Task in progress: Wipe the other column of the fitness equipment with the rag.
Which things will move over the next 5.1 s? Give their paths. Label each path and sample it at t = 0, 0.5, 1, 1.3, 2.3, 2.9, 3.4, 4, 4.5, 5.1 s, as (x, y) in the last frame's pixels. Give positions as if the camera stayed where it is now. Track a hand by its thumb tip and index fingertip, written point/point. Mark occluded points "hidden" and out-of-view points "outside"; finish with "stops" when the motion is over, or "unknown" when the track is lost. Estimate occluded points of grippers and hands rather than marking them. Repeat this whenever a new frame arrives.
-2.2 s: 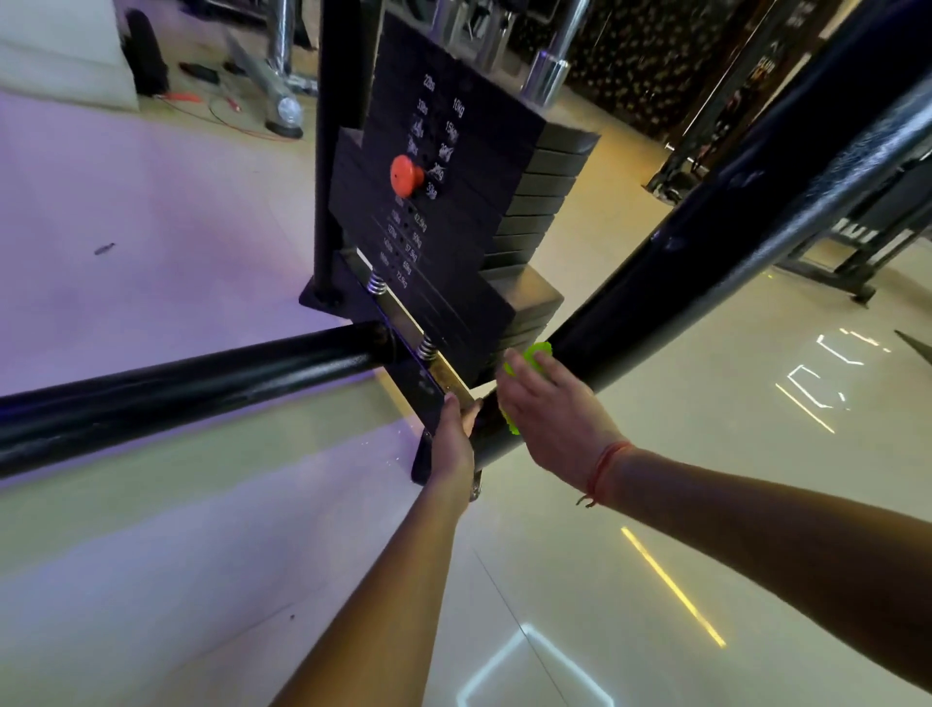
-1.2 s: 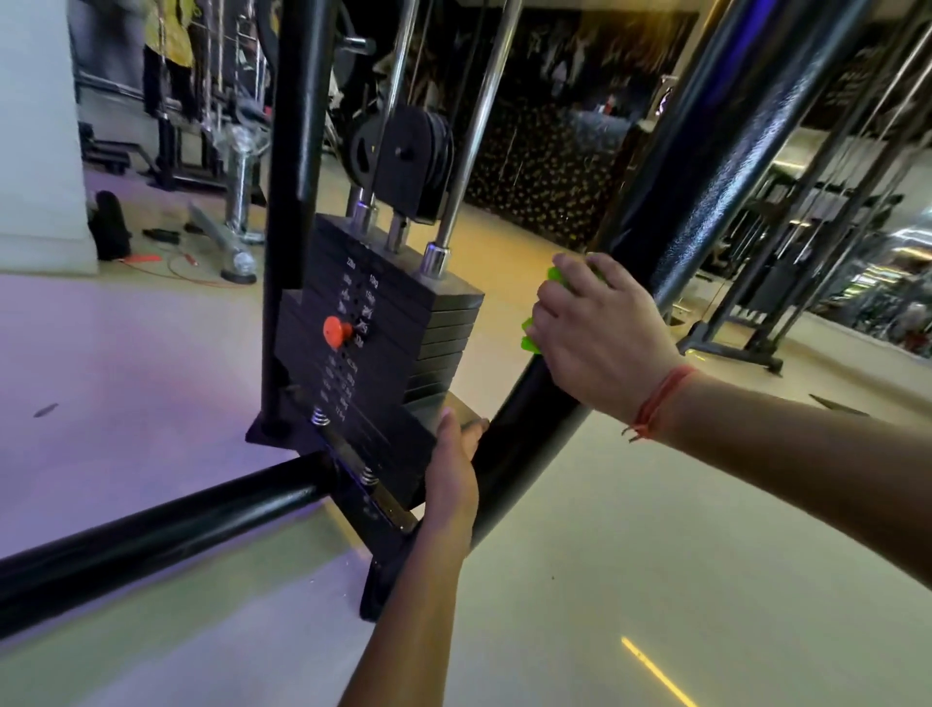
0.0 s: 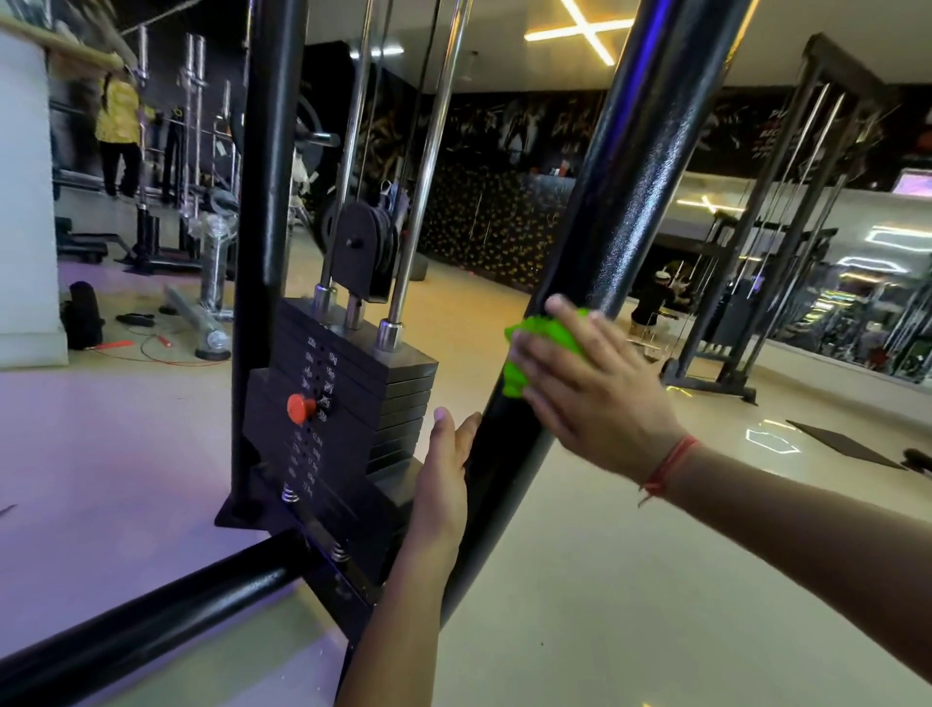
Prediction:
green rag: (536, 353) (534, 276) (609, 121) (641, 16) outside outside outside outside outside hidden
left hand: (446, 413)/(483, 414) (491, 345)/(510, 353) (551, 209)/(577, 238) (553, 120)/(599, 142) outside outside outside outside unknown
right hand: (530, 384)/(513, 344) (539, 278)/(530, 266) (601, 157)/(584, 141) (644, 38)/(626, 29) outside outside outside outside outside unknown

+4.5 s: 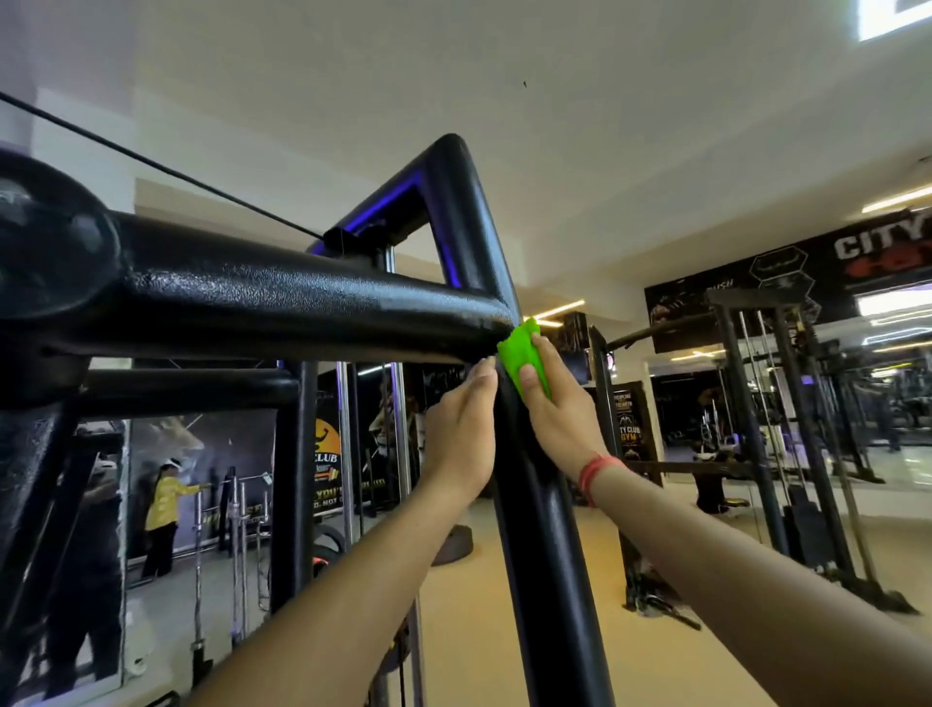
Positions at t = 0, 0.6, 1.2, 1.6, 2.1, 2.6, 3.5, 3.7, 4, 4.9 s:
green rag: (521, 356) (485, 301) (400, 296) (358, 288) (198, 261) outside outside outside outside outside
left hand: (492, 367)/(508, 356) (468, 323)/(441, 325) (349, 313)/(313, 275) (231, 302)/(202, 238) outside outside outside outside outside outside
right hand: (523, 365)/(535, 329) (496, 307)/(500, 277) (406, 306)/(396, 267) (360, 303)/(362, 252) (194, 266)/(210, 219) outside outside outside outside outside

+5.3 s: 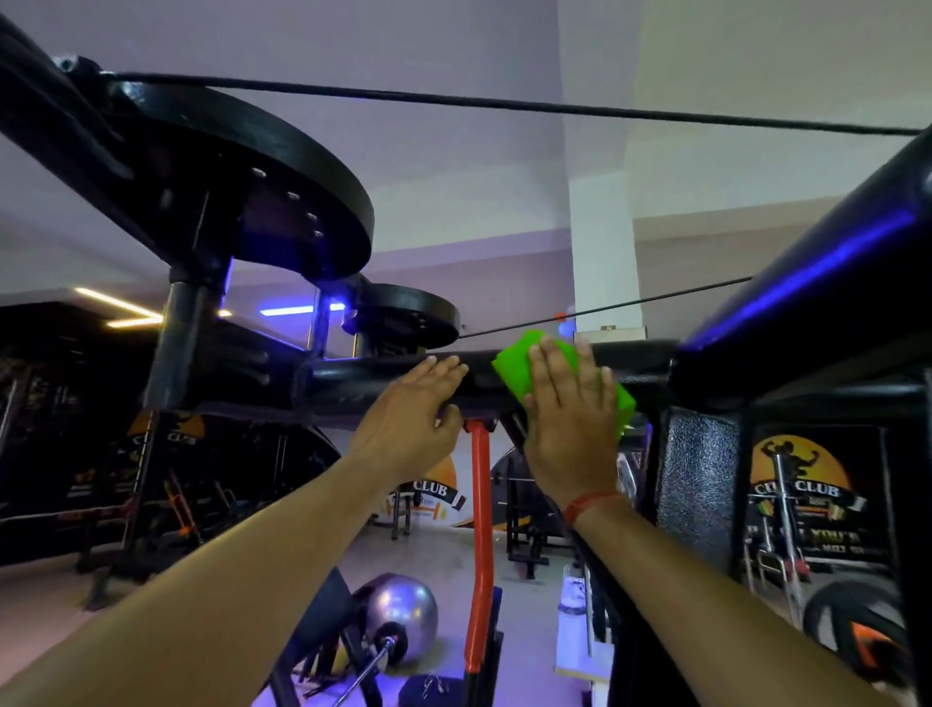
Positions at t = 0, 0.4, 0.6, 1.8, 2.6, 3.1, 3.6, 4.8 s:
green rag: (539, 370) (516, 369) (487, 366) (450, 371) (281, 360) (267, 353) (223, 352) (526, 441)
left hand: (453, 402)/(462, 357) (425, 394)/(430, 351) (398, 394)/(403, 355) (365, 408)/(361, 362) (225, 358)/(235, 318) (189, 360)/(214, 312) (184, 363)/(211, 310) (502, 429)/(518, 460)
right hand: (534, 395)/(539, 347) (510, 385)/(519, 343) (489, 377)/(491, 341) (433, 387)/(441, 347) (275, 361)/(291, 334) (255, 362)/(278, 337) (213, 373)/(234, 339) (560, 485)/(526, 445)

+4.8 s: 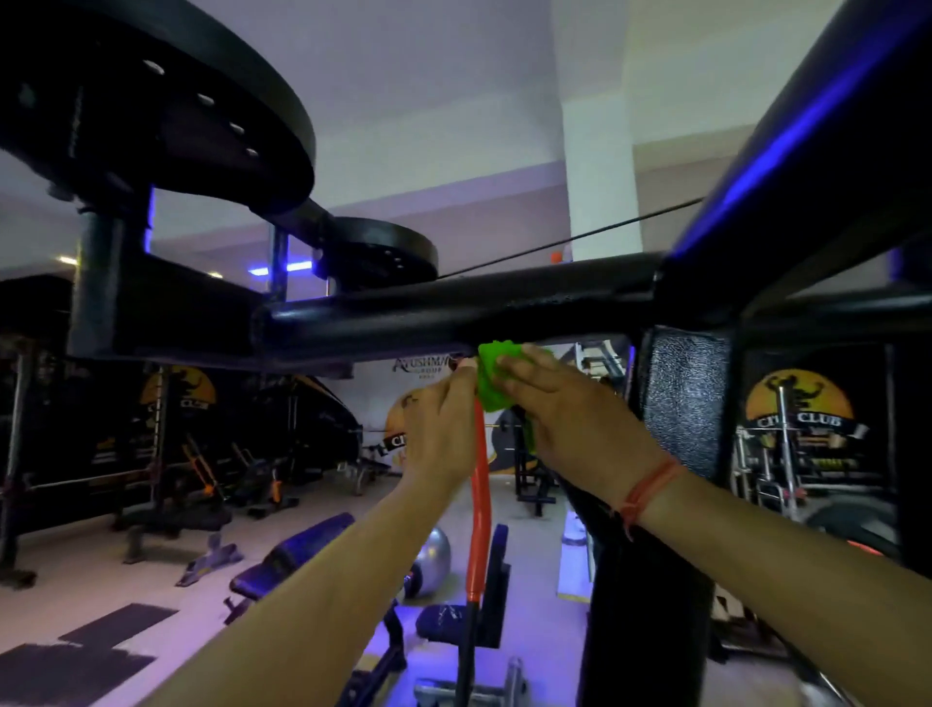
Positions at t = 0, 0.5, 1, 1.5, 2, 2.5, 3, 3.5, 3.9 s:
green rag: (501, 376) (530, 441) (613, 497) (660, 392) (629, 578) (607, 690) (599, 701) outside outside
left hand: (470, 362)/(491, 396) (488, 380)/(514, 393) (581, 493)/(564, 455) (629, 546)/(604, 509) (630, 706)/(595, 655) outside outside outside outside
right hand: (539, 420)/(501, 380) (574, 478)/(525, 457) (650, 507)/(610, 503) (688, 424)/(659, 387) (670, 584)/(616, 570) outside/(598, 678) outside/(599, 684) outside outside

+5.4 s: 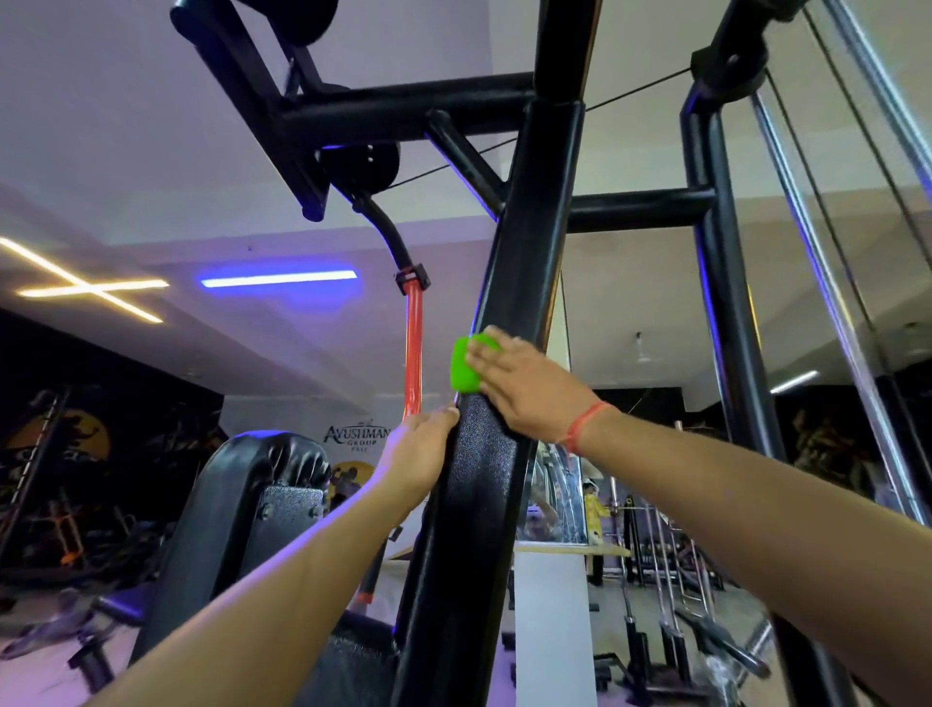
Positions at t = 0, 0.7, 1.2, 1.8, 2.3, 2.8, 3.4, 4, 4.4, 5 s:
green rag: (472, 363) (416, 517) (381, 654) (296, 632) (314, 704) outside outside outside outside outside
left hand: (460, 407)/(467, 442) (428, 639)/(426, 578) outside/(304, 655) outside/(270, 679) outside/(263, 697) outside outside outside outside outside
right hand: (482, 386)/(470, 354) (439, 535)/(413, 502) (400, 695)/(379, 638) (308, 647)/(304, 596) outside/(310, 693) outside outside outside outside outside

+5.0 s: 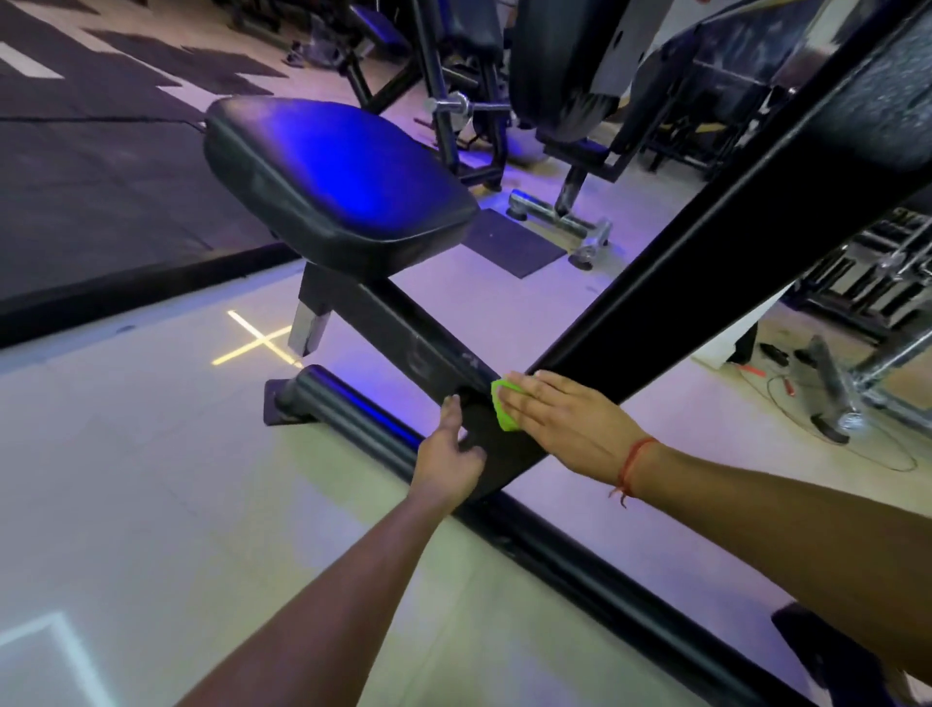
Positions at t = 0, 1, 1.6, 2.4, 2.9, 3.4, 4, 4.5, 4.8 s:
green rag: (508, 404) (427, 399) (503, 393) (456, 491) (368, 449) (344, 429) (466, 524) (560, 544) (562, 539)
left hand: (474, 448)/(454, 395) (345, 335)/(366, 336) (435, 387)/(429, 376) (410, 436)/(413, 451) (324, 434)/(341, 395) (312, 425)/(339, 389) (372, 483)/(364, 438) (458, 548)/(463, 503) (466, 556)/(491, 513)
right hand: (541, 417)/(513, 397) (442, 402)/(421, 391) (527, 406)/(501, 382) (476, 510)/(465, 504) (391, 461)/(366, 442) (364, 446)/(336, 422) (495, 548)/(463, 520) (559, 563)/(572, 537) (576, 572)/(575, 527)

